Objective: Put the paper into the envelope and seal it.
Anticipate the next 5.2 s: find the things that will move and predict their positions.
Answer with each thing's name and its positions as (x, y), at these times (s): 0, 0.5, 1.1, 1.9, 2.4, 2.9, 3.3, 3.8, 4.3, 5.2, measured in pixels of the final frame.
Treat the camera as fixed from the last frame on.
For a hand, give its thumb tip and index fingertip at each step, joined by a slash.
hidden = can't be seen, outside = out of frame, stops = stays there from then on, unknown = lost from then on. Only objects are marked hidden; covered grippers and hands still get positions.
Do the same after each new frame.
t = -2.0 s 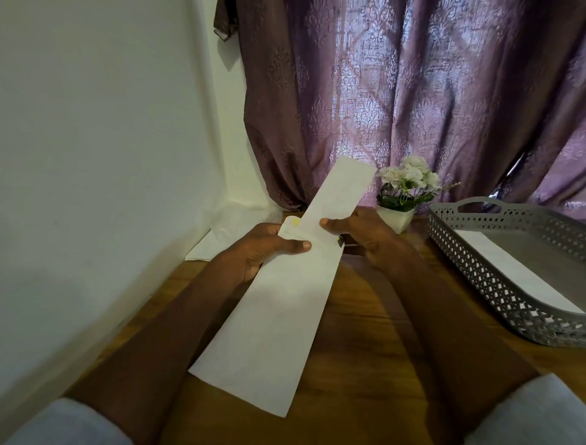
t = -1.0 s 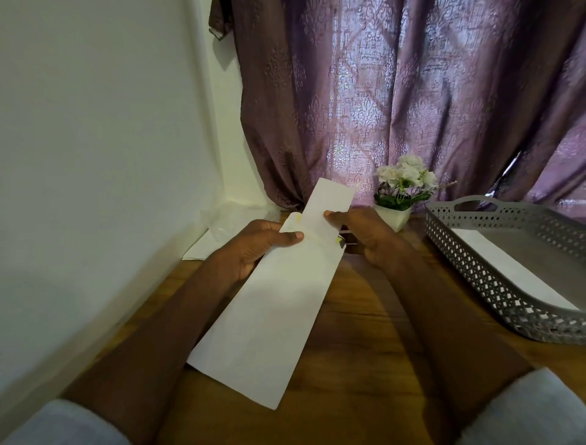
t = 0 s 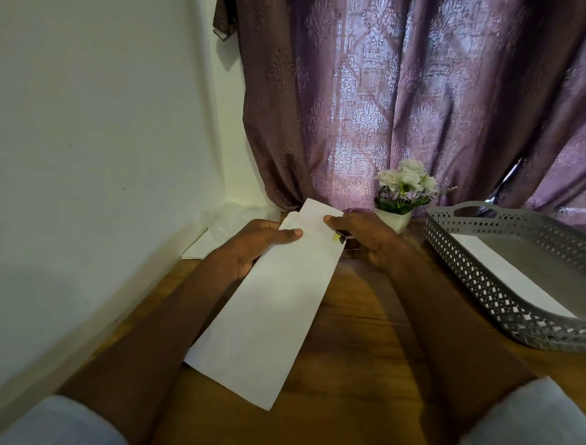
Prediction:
left hand: (301, 231)/(299, 234) (302, 230)/(301, 234) (303, 229)/(302, 233) (301, 232)/(302, 235) (301, 234)/(299, 236) (289, 214)/(295, 225) (296, 217)/(301, 230) (296, 219)/(301, 232) (303, 217)/(300, 232) (301, 219)/(300, 232)
right hand: (323, 218)/(329, 226) (321, 221)/(323, 226) (320, 229)/(316, 225) (322, 228)/(323, 221) (320, 234)/(322, 221) (316, 213)/(314, 216) (315, 207)/(316, 222) (308, 233)/(318, 238) (310, 237)/(319, 241) (300, 231)/(316, 242)

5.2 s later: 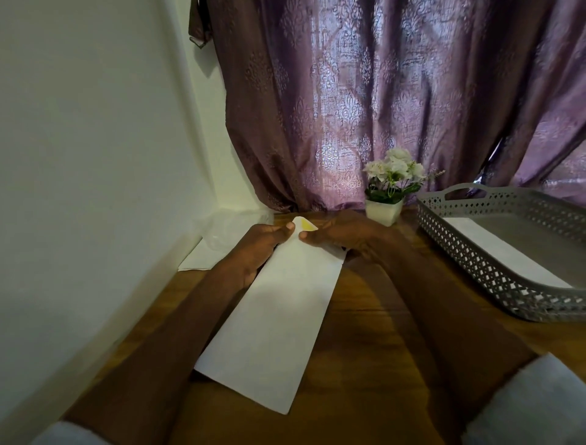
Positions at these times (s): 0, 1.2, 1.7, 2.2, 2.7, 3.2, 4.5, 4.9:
white envelope: (279, 314) (289, 309) (290, 300) (290, 303) (292, 309) (293, 302) (309, 294) (310, 251)
left hand: (293, 220)/(293, 233) (284, 221)/(286, 218) (280, 219)/(276, 211) (278, 222)/(274, 214) (281, 217)/(284, 227) (272, 218)/(275, 223) (273, 217)/(273, 226) (248, 198)/(250, 200)
right hand: (292, 232)/(310, 241) (298, 228)/(300, 222) (314, 223)/(317, 214) (303, 222)/(305, 215) (299, 224)/(299, 212) (310, 203)/(311, 213) (283, 242)/(287, 231) (318, 241)/(313, 230)

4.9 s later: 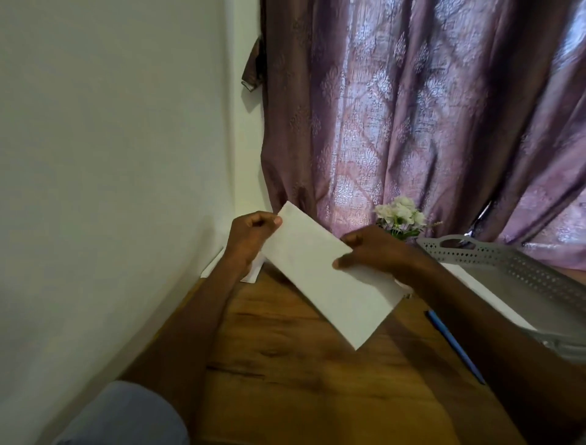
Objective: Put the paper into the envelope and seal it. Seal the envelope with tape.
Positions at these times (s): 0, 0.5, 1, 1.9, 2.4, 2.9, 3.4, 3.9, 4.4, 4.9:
white envelope: (328, 273) (305, 312) (355, 342) (333, 342) stops
small roll of stamps: (404, 287) (404, 287) (404, 287) (404, 287) (404, 287) (404, 287) (397, 278) (389, 273) (402, 294) (402, 294)
small square stamp: hidden hidden hidden hidden hidden hidden hidden (375, 268) (366, 263) (378, 255)
left hand: (278, 221)/(279, 223) (245, 303)/(256, 300) (293, 320)/(289, 295) (303, 334)/(296, 302) (304, 313)/(297, 282) (373, 260)/(372, 256) (373, 275)/(374, 258) (369, 267)/(366, 265) (362, 263)/(360, 261) (374, 252)/(374, 251)
right hand: (336, 266)/(332, 256) (333, 321)/(319, 302) (294, 329)/(294, 312) (347, 345)/(344, 314) (412, 318)/(411, 291) (401, 272)/(385, 260) (388, 284)/(384, 263) (380, 277)/(379, 262) (387, 259)/(391, 254) (382, 251)/(380, 251)

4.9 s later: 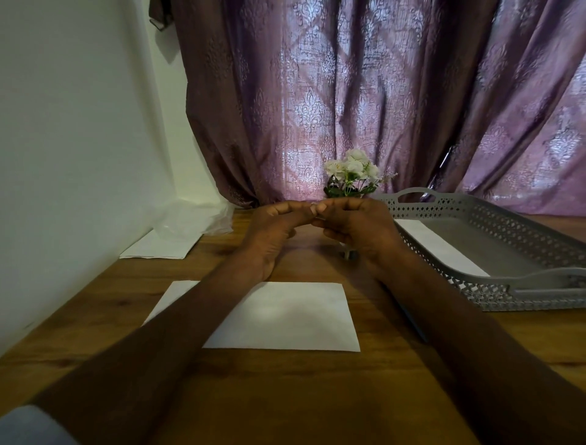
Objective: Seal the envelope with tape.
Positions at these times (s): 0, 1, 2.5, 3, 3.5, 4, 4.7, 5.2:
small square stamp: (317, 212) (320, 213) (317, 212) (312, 210) (313, 213) (308, 218) (326, 219) (313, 247)
left hand: (313, 209)/(315, 209) (316, 209)/(313, 211) (314, 206)/(311, 210) (309, 209)/(310, 209) (311, 209)/(307, 214) (303, 219)/(301, 218) (289, 223)/(286, 232) (284, 270)/(280, 267)
right hand: (320, 206)/(318, 206) (322, 203)/(316, 207) (320, 199)/(324, 203) (314, 211)/(313, 213) (315, 208)/(325, 219) (314, 213)/(313, 200) (326, 215)/(323, 209) (313, 243)/(317, 237)

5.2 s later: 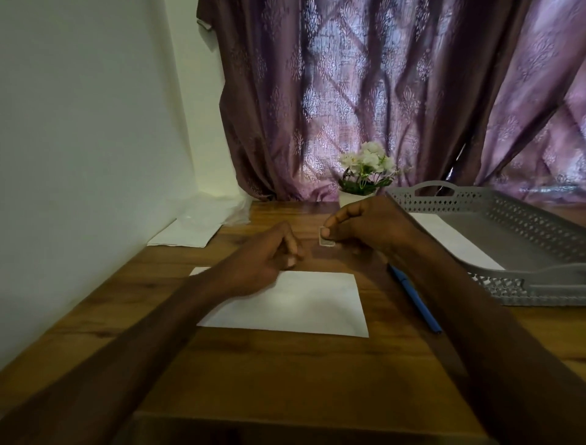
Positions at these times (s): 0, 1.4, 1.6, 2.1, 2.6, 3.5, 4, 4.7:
small square stamp: (326, 238) (323, 280) stops
left hand: (297, 259)/(294, 256) (308, 273)/(306, 256) (308, 273)/(306, 256) (308, 274)/(306, 256) (311, 278)/(308, 256) (310, 283)/(316, 273) (308, 282)/(315, 266) (307, 281)/(307, 273)
right hand: (326, 234)/(330, 228) (328, 285)/(321, 276) (330, 285)/(325, 278) (328, 287)/(323, 278) (323, 285)/(323, 269) (328, 266)/(328, 263) (329, 290)/(331, 273) (319, 275)/(330, 268)

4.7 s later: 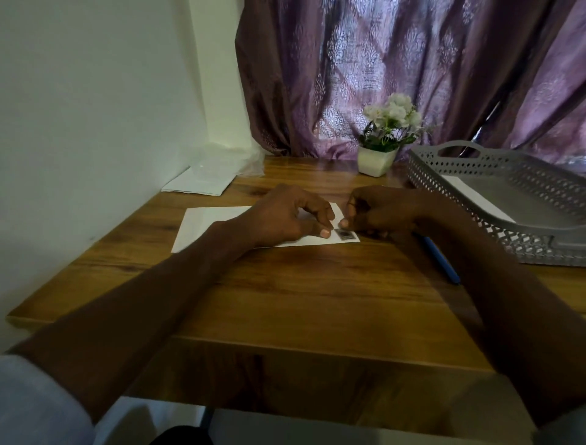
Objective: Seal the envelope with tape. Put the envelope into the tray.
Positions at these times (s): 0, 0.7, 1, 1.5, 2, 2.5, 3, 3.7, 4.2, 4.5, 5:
white envelope: (264, 227) (264, 227) (264, 227) (264, 227) (264, 227) (264, 227) (264, 227) (264, 227) (265, 226) (265, 217) (300, 117)
small square stamp: (346, 235) (346, 235) (346, 235) (346, 235) (346, 235) (346, 235) (346, 235) (346, 235) (351, 228) (350, 243) (382, 201)
left hand: (326, 232)/(326, 224) (328, 233)/(331, 224) (329, 232)/(329, 227) (330, 232)/(326, 228) (329, 234)/(336, 222) (329, 231)/(331, 223) (330, 234)/(323, 228) (243, 200)/(226, 176) (214, 219)/(191, 217) (196, 221)/(182, 199) (200, 128)/(189, 116)
right hand: (339, 226)/(349, 221) (344, 231)/(353, 224) (337, 240)/(350, 225) (337, 229)/(359, 225) (344, 220)/(359, 217) (335, 224)/(355, 222) (357, 245)/(361, 225) (357, 214)/(356, 225) (364, 218)/(361, 241) (366, 217)/(355, 228) (356, 98)/(351, 93)

